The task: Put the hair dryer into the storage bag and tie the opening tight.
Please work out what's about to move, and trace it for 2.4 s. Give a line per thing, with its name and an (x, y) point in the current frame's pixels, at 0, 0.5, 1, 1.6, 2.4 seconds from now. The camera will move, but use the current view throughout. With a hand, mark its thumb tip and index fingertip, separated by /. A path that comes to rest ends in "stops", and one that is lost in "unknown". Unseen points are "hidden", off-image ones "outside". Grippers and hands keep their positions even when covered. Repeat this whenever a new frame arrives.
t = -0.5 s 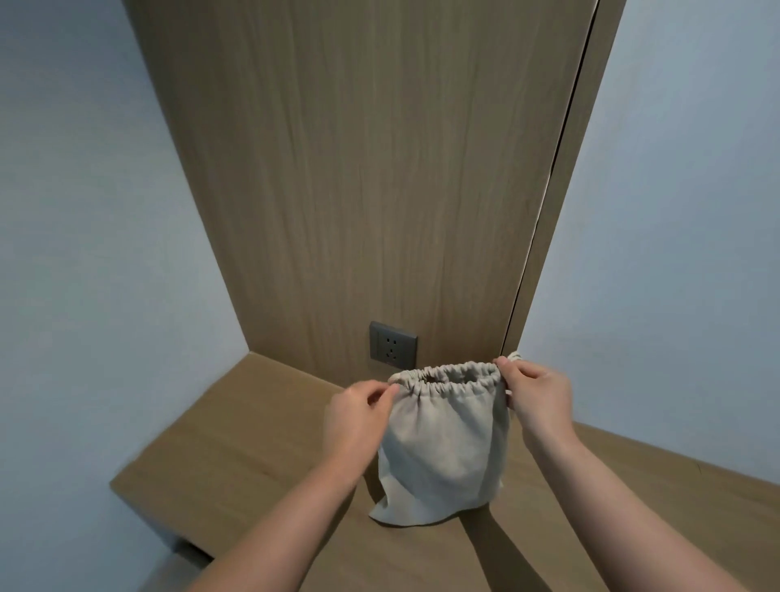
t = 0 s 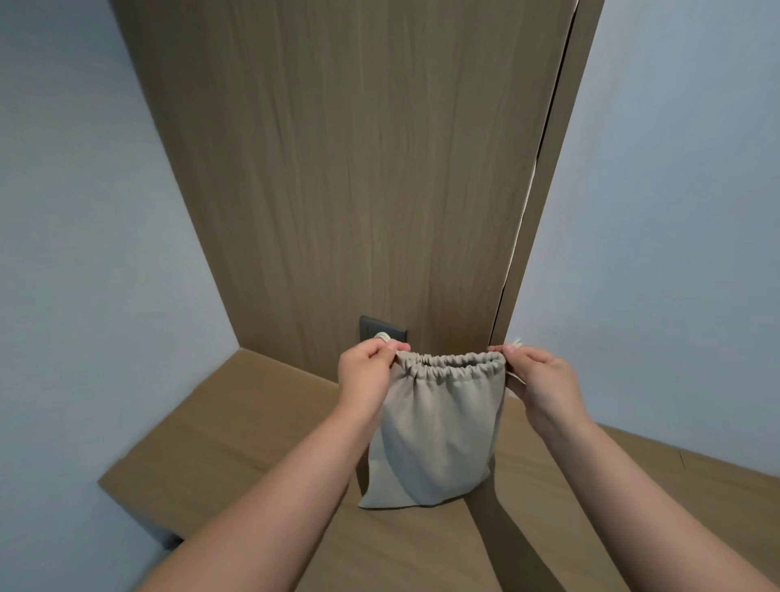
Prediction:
beige drawstring storage bag: (436, 430) (423, 412) (434, 416) (414, 425) (265, 394)
left hand: (391, 346)/(409, 354) (340, 347)/(352, 349) (441, 392)/(425, 366) (395, 404)/(396, 395) (233, 418)/(240, 402)
right hand: (502, 347)/(492, 356) (513, 348)/(506, 352) (504, 328)/(504, 353) (433, 395)/(436, 401) (286, 440)/(282, 430)

